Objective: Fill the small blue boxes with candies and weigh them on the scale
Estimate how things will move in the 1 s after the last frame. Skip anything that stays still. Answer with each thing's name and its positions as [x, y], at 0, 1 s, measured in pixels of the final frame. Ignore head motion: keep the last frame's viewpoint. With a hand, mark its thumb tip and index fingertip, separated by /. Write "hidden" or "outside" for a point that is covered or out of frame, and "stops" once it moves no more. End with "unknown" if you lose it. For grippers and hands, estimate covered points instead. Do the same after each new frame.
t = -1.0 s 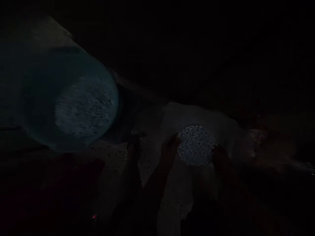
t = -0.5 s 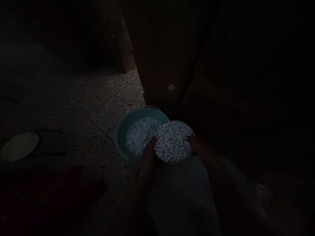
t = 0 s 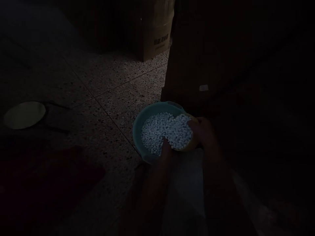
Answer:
yellow bowl: [181, 132] [176, 128]
right hand: [190, 122]/[191, 122] [175, 136]/[183, 118]

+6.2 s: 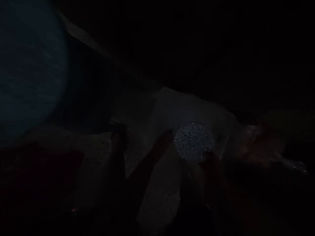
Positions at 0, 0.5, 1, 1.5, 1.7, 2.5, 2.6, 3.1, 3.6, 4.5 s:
yellow bowl: [193, 142] [157, 135] [66, 88] hidden hidden hidden hidden hidden hidden hidden
left hand: [171, 139]/[169, 132] outside outside outside outside outside outside outside outside outside
right hand: [199, 140]/[194, 137] [152, 93]/[158, 77] unknown

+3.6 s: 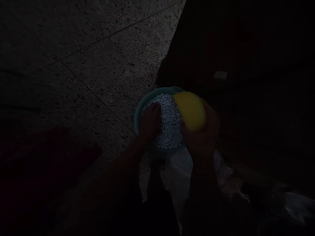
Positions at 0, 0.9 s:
right hand: [184, 125]/[204, 102] [183, 125]/[210, 98]

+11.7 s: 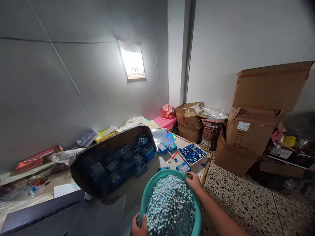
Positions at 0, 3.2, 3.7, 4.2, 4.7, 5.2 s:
teal plastic basin of candies: [170, 206] [175, 201] stops
small blue candy box: [184, 168] [182, 164] [180, 168] [177, 173] stops
left hand: [143, 213]/[142, 215] outside outside outside outside outside
right hand: [185, 175]/[186, 174] [182, 170]/[178, 159] unknown

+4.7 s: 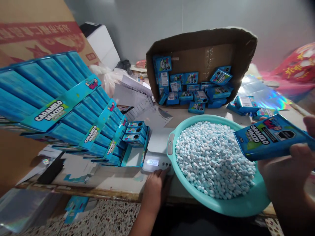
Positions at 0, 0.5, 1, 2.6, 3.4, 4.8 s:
small blue candy box: [270, 138] [271, 141] [275, 144] [263, 141] [226, 136] [193, 131]
left hand: [167, 176]/[168, 171] [160, 168]/[152, 156] [154, 139]/[153, 135] [170, 150]/[175, 141] [227, 139]/[216, 124] [196, 136]/[185, 128]
right hand: [282, 146]/[312, 121] [283, 147]/[306, 121] [289, 147]/[304, 127] [279, 141]/[289, 123] [249, 133]/[234, 113] [222, 154]/[217, 128]

